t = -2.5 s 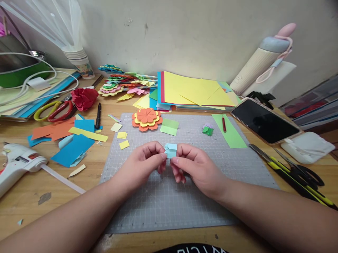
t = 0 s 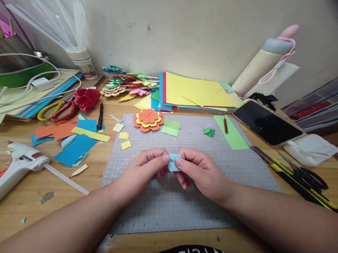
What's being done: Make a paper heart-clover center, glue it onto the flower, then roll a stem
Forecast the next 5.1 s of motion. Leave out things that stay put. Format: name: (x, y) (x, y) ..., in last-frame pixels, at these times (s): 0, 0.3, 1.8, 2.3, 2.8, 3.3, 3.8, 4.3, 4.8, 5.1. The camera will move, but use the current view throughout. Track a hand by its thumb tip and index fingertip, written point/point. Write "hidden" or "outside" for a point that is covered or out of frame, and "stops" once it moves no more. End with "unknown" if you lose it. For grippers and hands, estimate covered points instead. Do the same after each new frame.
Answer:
light blue folded paper heart: (174, 162) (172, 166) (171, 156) (178, 168) (196, 130) (197, 130) stops
small light green paper square: (171, 127) (171, 127) (171, 127) (171, 127) (171, 127) (169, 128) (182, 166) (175, 171) (175, 167) (173, 164)
left hand: (171, 157)/(164, 174) (173, 158)/(164, 175) (168, 154)/(163, 161) (175, 162)/(169, 173) (156, 140)/(159, 143) (159, 144)/(160, 146) (167, 163)/(169, 172) (172, 183)/(168, 188) (170, 178)/(169, 184) (170, 173)/(163, 180)
right hand: (174, 160)/(184, 175) (171, 163)/(181, 178) (174, 153)/(177, 161) (179, 163)/(187, 172) (201, 124)/(202, 130) (179, 126)/(172, 117) (188, 152)/(184, 146) (181, 180)/(181, 183) (182, 178)/(183, 182) (181, 170)/(184, 175)

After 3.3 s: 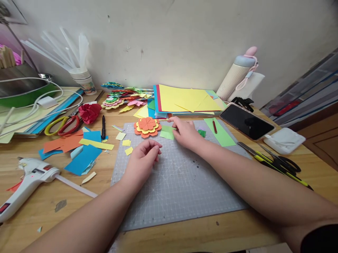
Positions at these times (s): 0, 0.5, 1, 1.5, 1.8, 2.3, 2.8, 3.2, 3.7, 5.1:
small light green paper square: (167, 132) (180, 158) (176, 167) (175, 164) stops
left hand: (160, 146)/(160, 149) (168, 161)/(170, 169) (174, 179)/(171, 185) (172, 176)/(171, 181) (171, 171)/(166, 179) (168, 168)/(163, 175) (169, 169)/(163, 176) (167, 169)/(165, 171) (168, 168)/(174, 172) (176, 179)/(178, 179)
right hand: (176, 130)/(168, 123) (184, 150)/(181, 146) (182, 176)/(182, 179) (182, 174)/(183, 178) (181, 168)/(183, 172) (179, 166)/(184, 170) (179, 167)/(184, 170) (180, 166)/(184, 169) (186, 165)/(186, 169) (194, 181)/(189, 182)

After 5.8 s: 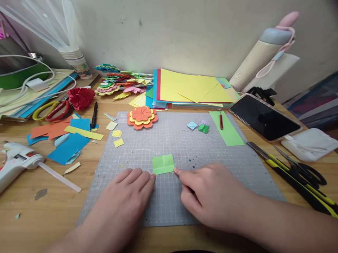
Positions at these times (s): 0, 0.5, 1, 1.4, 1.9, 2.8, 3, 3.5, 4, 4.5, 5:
small light green paper square: (163, 164) (164, 165) (161, 166) (161, 168) (170, 171) (165, 160) (165, 163) (165, 167) (163, 165) stops
left hand: (142, 191)/(154, 185) (161, 174)/(155, 173) (159, 174)/(155, 178) (161, 176)/(159, 172) (163, 174)/(164, 181) (159, 157)/(153, 163) (161, 159)/(155, 166) (157, 171)/(161, 178) (151, 191)/(160, 187) (154, 193)/(167, 178) (153, 191)/(167, 181)
right hand: (186, 185)/(176, 178) (177, 174)/(178, 179) (168, 170)/(171, 173) (169, 169)/(171, 171) (172, 169)/(176, 174) (174, 172)/(174, 153) (179, 171)/(172, 176) (173, 174)/(170, 181) (170, 168)/(173, 171) stops

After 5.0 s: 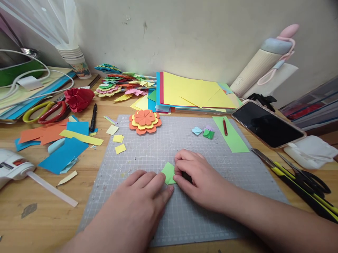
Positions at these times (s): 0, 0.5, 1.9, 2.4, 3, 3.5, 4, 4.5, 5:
small light green paper square: (168, 174) (169, 173) (172, 174) (169, 174) (168, 174) (168, 173) (171, 174) (171, 173) (175, 170)
left hand: (160, 204)/(174, 192) (158, 203)/(173, 188) (157, 208)/(172, 190) (159, 207)/(173, 189) (157, 207)/(171, 192) (160, 205)/(170, 188) (165, 194)/(169, 197) (169, 181)/(167, 187) (171, 181)/(176, 187)
right hand: (178, 175)/(182, 181) (177, 174)/(182, 179) (186, 181)/(197, 199) (181, 178)/(181, 178) (183, 175)/(181, 181) (177, 178)/(174, 182) (186, 188)/(186, 193) (176, 183)/(174, 181) (179, 175)/(176, 179)

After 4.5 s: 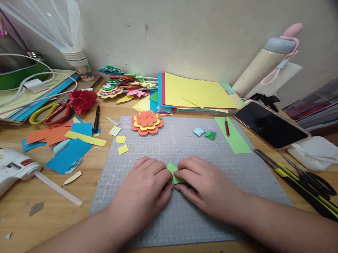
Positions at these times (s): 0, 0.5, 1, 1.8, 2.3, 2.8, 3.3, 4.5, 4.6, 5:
left hand: (172, 181)/(169, 187) (173, 181)/(178, 188) (169, 186)/(169, 190) (171, 189)/(168, 198) (167, 179)/(162, 181) (167, 179)/(162, 182) (164, 177)/(160, 180) (163, 176)/(160, 181) (164, 177)/(160, 180) (167, 178)/(165, 181)
right hand: (178, 183)/(176, 181) (181, 176)/(178, 180) (186, 185)/(175, 186) (191, 189)/(172, 191) (194, 189)/(174, 191) (194, 190)/(174, 189) (190, 196)/(170, 188) (185, 217)/(172, 191) (188, 214)/(171, 191) (193, 206)/(172, 191)

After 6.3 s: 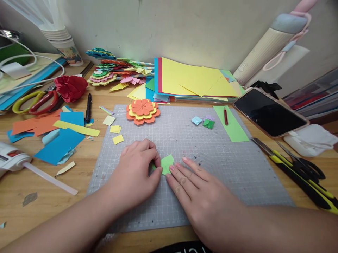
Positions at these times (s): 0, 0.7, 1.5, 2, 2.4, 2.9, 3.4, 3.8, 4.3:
right hand: (180, 196)/(168, 177) (185, 182)/(169, 178) (184, 178)/(165, 174) (185, 178)/(165, 176) (186, 180)/(164, 176) (186, 180)/(164, 177) (175, 192)/(163, 180) (170, 190)/(162, 180) (169, 193)/(158, 179)

